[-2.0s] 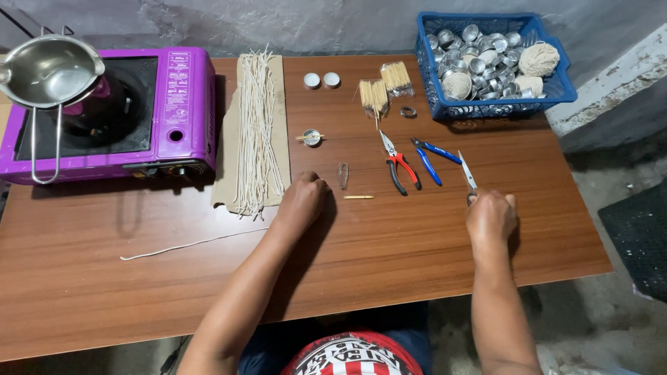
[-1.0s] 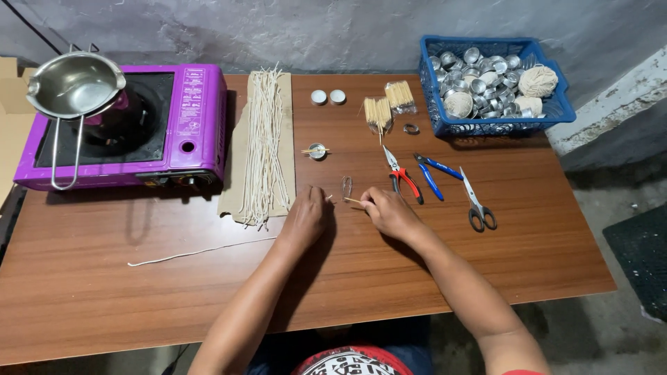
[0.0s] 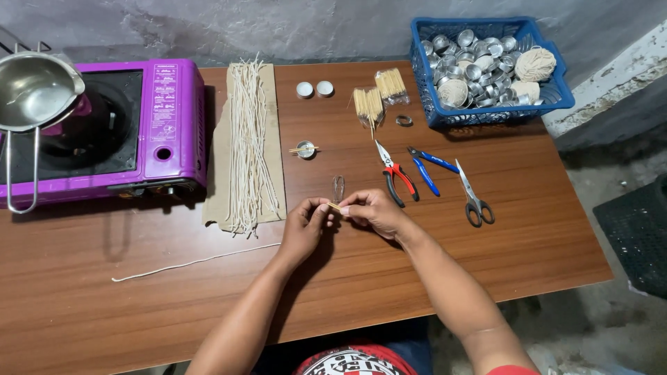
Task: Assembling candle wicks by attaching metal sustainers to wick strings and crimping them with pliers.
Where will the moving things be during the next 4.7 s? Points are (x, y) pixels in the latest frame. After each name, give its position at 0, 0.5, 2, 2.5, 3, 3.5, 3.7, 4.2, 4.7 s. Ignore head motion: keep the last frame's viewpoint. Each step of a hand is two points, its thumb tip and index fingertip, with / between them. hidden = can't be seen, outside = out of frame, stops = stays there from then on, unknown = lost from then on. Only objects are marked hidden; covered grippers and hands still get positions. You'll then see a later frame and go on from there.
short wick with metal sustainer: (328, 207) (332, 209) (335, 213) (337, 219) (340, 220) (338, 218) (336, 215) stops
left hand: (327, 205)/(332, 202) (325, 206)/(331, 204) (329, 214)/(326, 203) (332, 219)/(332, 205) (328, 215)/(324, 202) (331, 215)/(320, 202) (329, 212)/(325, 205) (332, 213)/(335, 207) (326, 209)/(328, 202)

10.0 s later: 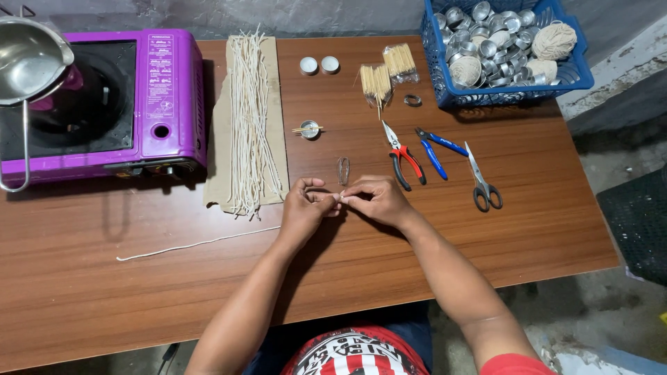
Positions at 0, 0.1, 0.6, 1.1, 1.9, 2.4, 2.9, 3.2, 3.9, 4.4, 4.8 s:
left hand: (336, 197)/(322, 184) (336, 197)/(322, 184) (334, 195)/(320, 183) (327, 188)/(324, 175) (326, 189)/(322, 180) (329, 198)/(332, 180) (331, 198)/(336, 190) (330, 198)/(335, 191) (330, 197)/(332, 188) (337, 198)/(334, 184) (344, 199)/(345, 191)
right hand: (345, 201)/(341, 197) (344, 200)/(341, 196) (346, 198)/(341, 191) (348, 192)/(344, 186) (352, 192)/(349, 189) (355, 192)/(353, 191) (355, 192)/(354, 191) (355, 192)/(353, 191) (355, 191)/(354, 191) (354, 193)/(354, 193) (352, 195)/(350, 195)

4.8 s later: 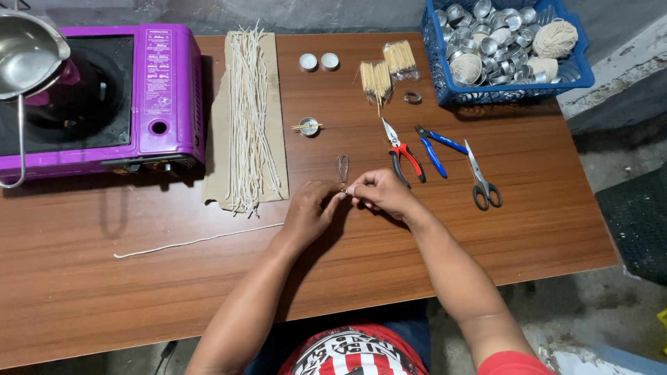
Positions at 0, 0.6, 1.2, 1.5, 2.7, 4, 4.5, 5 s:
pair of wooden toothpicks: (343, 191) (340, 190) (341, 191) (342, 190) (342, 189) (340, 189) (334, 186) (315, 175)
short wick with metal sustainer: (342, 189) (343, 189) (341, 191) (342, 190) (343, 189) (343, 190) (335, 187) (320, 175)
aluminium tealight cup: hidden hidden hidden hidden hidden (482, 41) (405, 90) (326, 169)
left hand: (343, 196)/(344, 188) (340, 200)/(341, 175) (334, 197)/(335, 181) (334, 195)/(337, 190) (331, 193)/(334, 188) (328, 193)/(330, 186) (322, 190)/(323, 185) (306, 181)/(308, 174)
right hand: (351, 192)/(350, 193) (352, 189)/(351, 191) (351, 190)/(350, 191) (352, 190)/(349, 191) (485, 51)/(484, 46) (469, 39)/(470, 39) (400, 103)/(410, 84) (326, 181)/(328, 149)

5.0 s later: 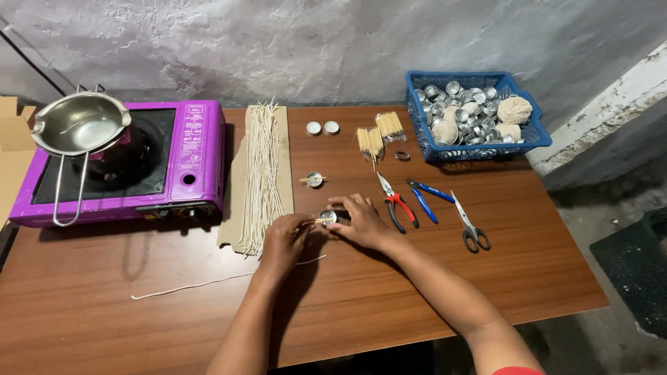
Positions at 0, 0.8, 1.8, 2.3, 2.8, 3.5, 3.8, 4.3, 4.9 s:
pair of wooden toothpicks: (319, 221) (319, 223) (324, 222) (324, 222) (324, 221) (324, 222) (324, 222) (325, 220) (344, 177)
short wick with metal sustainer: (323, 221) (323, 223) (325, 223) (324, 223) (324, 222) (324, 223) (324, 223) (326, 221) (345, 178)
aluminium tealight cup: (328, 217) (324, 223) (324, 223) (324, 223) (324, 223) (324, 223) (324, 223) (326, 221) (345, 178)
right hand: (328, 228)/(330, 199) (352, 227)/(346, 197) (337, 221)/(337, 218) (336, 224)/(335, 220) (336, 225)/(335, 218) (332, 235)/(329, 206) (325, 239)/(323, 200) (326, 234)/(322, 198) (345, 187)/(344, 154)

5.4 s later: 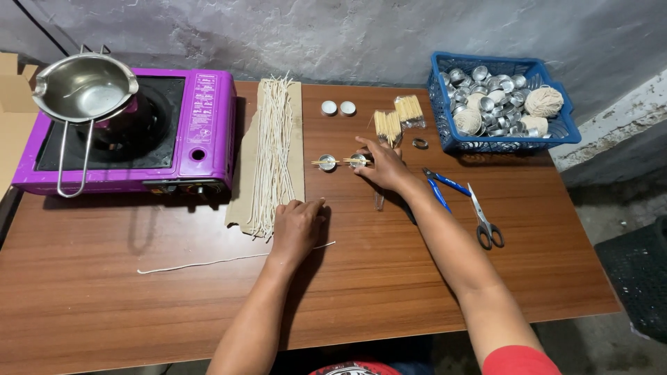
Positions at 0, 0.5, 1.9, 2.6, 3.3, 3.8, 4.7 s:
left hand: (322, 220)/(323, 203) (322, 220)/(324, 204) (323, 219)/(324, 203) (323, 219)/(324, 204) (323, 220)/(324, 206) (323, 220)/(326, 208) (318, 245)/(316, 242)
right hand: (357, 173)/(357, 138) (329, 175)/(325, 137) (324, 170)/(316, 135) (358, 176)/(353, 138) (351, 172)/(347, 134) (399, 174)/(395, 163) (383, 202)/(383, 197)

